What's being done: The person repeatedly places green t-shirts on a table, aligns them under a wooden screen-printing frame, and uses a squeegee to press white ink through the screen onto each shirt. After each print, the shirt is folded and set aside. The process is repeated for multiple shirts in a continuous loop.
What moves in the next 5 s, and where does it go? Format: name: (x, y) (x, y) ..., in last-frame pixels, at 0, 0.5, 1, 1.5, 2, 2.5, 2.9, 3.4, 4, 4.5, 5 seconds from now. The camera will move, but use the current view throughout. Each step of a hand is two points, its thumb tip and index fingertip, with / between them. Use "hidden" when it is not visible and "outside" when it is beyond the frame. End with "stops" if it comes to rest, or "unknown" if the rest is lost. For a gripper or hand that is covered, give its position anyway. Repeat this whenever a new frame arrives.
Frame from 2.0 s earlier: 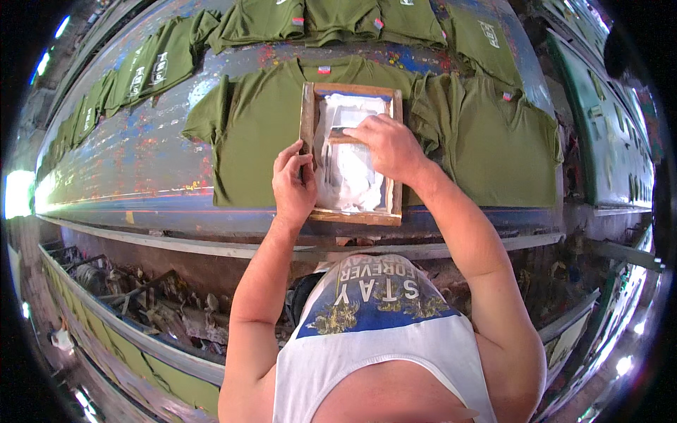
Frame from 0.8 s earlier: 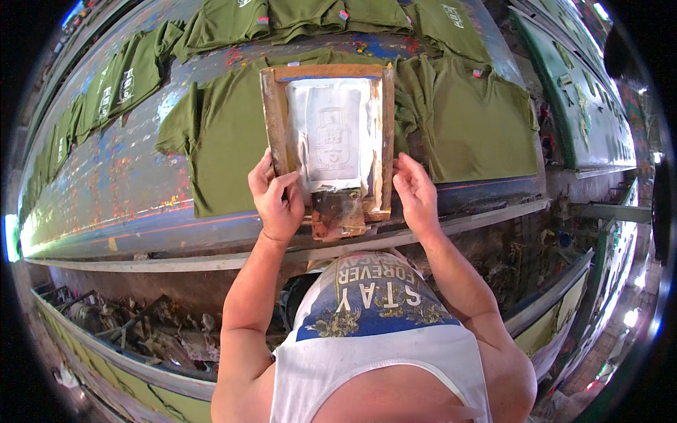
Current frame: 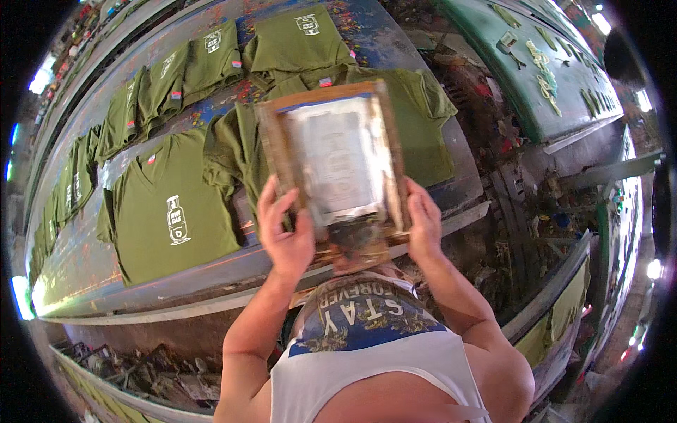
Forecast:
wooden screen-printing frame: (336, 167) (405, 160) (380, 154) (378, 155) (379, 154) (378, 155) (380, 156) (383, 159) (381, 158) (382, 151) (387, 152)
wooden squeegee: (359, 243) (359, 243) (359, 243) (359, 243) (359, 243) (403, 193) (407, 200) (378, 124) (399, 189) (405, 197) (415, 201)
left hand: (302, 210)/(294, 191) (375, 190)/(377, 178) (350, 187)/(351, 180) (349, 187)/(350, 184) (350, 188)/(350, 186) (346, 182)/(337, 170) (342, 179)/(327, 163) (343, 180)/(329, 165) (341, 179)/(328, 163) (341, 171)/(326, 157) (281, 210)/(280, 202)
right hand: (413, 193)/(402, 179) (457, 185)/(451, 172) (428, 178)/(425, 162) (424, 182)/(424, 161) (429, 199)/(431, 170) (416, 198)/(400, 186) (420, 214)/(405, 198) (394, 131)/(376, 119) (409, 201)/(393, 192) (405, 222)/(400, 206) (333, 276)/(336, 275)

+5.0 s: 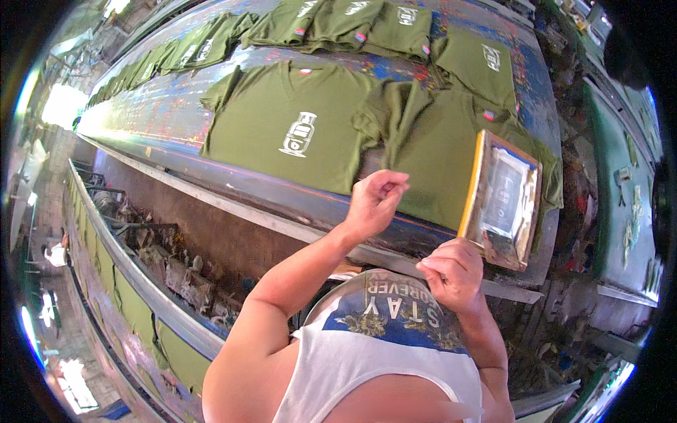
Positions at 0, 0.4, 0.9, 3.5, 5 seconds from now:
green t-shirt: (291, 125) (291, 125) (288, 115) (641, 212) (539, 104)
left hand: (401, 187)/(404, 180) (258, 176)/(256, 167) (278, 173)/(272, 145) unknown
right hand: (419, 264)/(426, 264) (350, 213)/(345, 198) (356, 168)/(352, 161) unknown

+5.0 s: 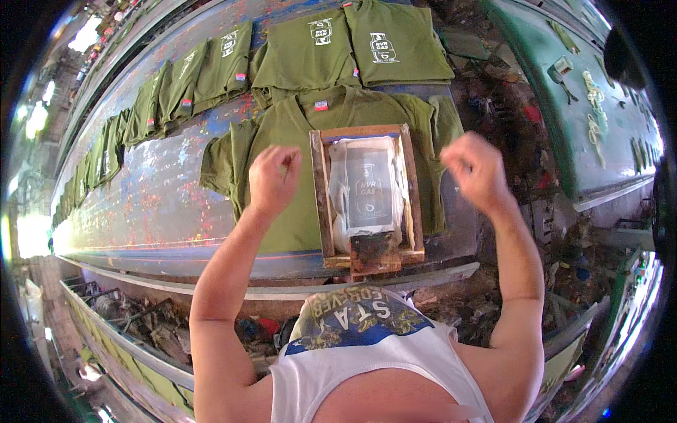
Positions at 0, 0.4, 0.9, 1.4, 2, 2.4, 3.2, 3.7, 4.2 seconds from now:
wooden screen-printing frame: (367, 195) (363, 197) (369, 198) (366, 195) (368, 196) (367, 195) (367, 195) (367, 199) (186, 228)
wooden squeegee: (374, 254) (373, 247) (372, 168) (371, 233) (365, 162) (373, 240) (371, 249) (374, 265) (374, 265)
green t-shirt: (315, 169) (315, 169) (315, 169) (315, 169) (315, 169) (315, 169) (315, 169) (315, 169) (337, 169)
left hand: (298, 158)/(299, 151) (321, 226)/(333, 209) (324, 222)/(335, 206) (324, 221)/(329, 213) (329, 216)/(314, 193) (329, 215)/(315, 194) (331, 218)/(316, 194) (332, 225)/(327, 216) (180, 266)/(167, 262)
right hand: (445, 161)/(448, 158) (393, 258)/(379, 244) (388, 169)/(374, 159) (387, 240)/(371, 228) (382, 167)/(369, 159) (394, 234)/(380, 227) (387, 257)/(375, 248) (413, 251)/(414, 245) (444, 228)/(448, 226)

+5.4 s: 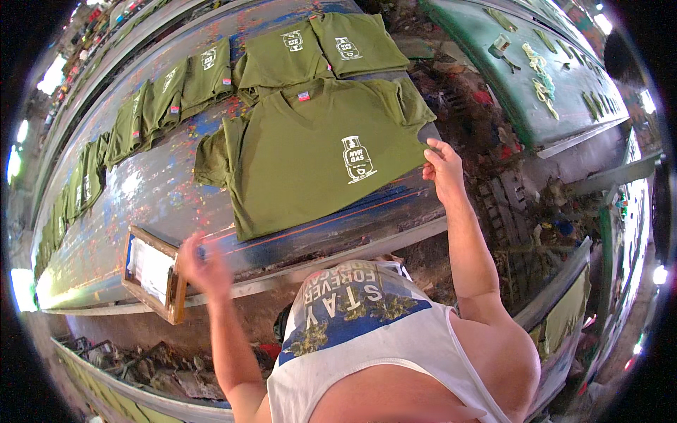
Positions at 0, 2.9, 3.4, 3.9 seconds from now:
green t-shirt: (317, 153) (45, 203) (54, 220) (46, 248)

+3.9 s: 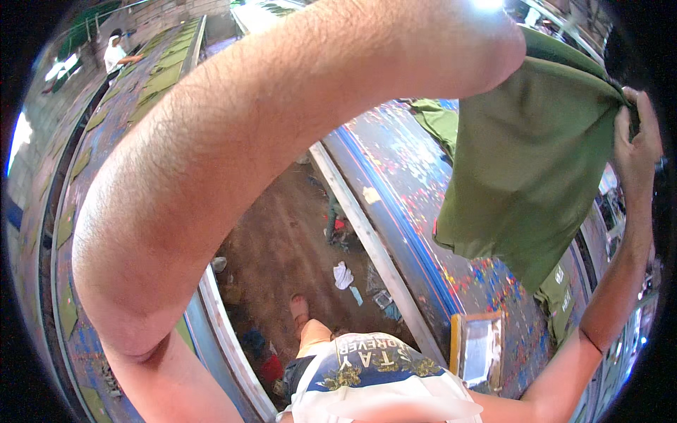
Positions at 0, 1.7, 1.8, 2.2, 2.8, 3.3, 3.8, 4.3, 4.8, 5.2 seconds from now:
green t-shirt: (529, 164) (359, 54) (355, 63) (359, 94) (366, 106) (369, 82) (361, 77) (355, 82) (349, 98) (354, 103)
left hand: (459, 53)/(442, 53) (343, 58)/(348, 57) (332, 74)/(337, 74) (315, 121)/(329, 111) (327, 120)/(334, 122) (341, 90)/(350, 93) (338, 109)/(347, 118) (369, 124)/(381, 126) (341, 117)/(352, 115) (351, 106)/(356, 111)
right hand: (614, 94)/(614, 73) (394, 87)/(392, 81) (385, 103)/(384, 97) (357, 154)/(360, 149) (367, 143)/(382, 150) (346, 133)/(361, 121) (370, 106)/(381, 101) (377, 88)/(385, 85) (379, 137)/(381, 131) (374, 151)/(380, 145)

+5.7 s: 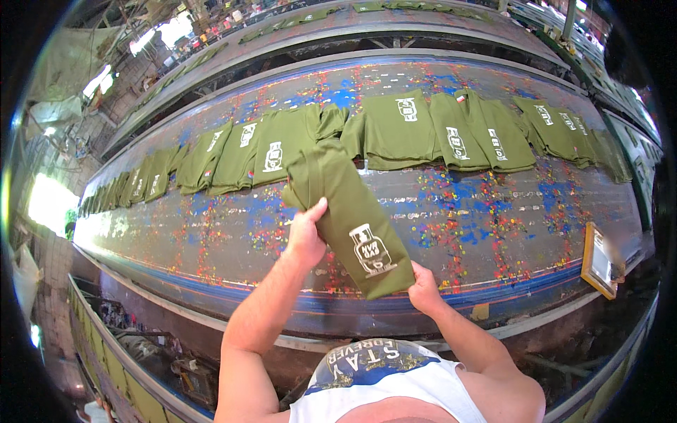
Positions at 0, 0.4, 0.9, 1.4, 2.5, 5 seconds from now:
green t-shirt: (349, 217) (337, 124) (343, 140) (343, 140) (343, 140) hidden
left hand: (322, 195)/(332, 192) (301, 119)/(298, 122) (375, 308)/(380, 289) (372, 406)/(398, 401) (529, 411)/(543, 395) (622, 334)/(622, 335)
right hand: (399, 277)/(390, 265) (360, 188)/(358, 174) (374, 242)/(369, 232) (296, 352)/(290, 346) outside unknown

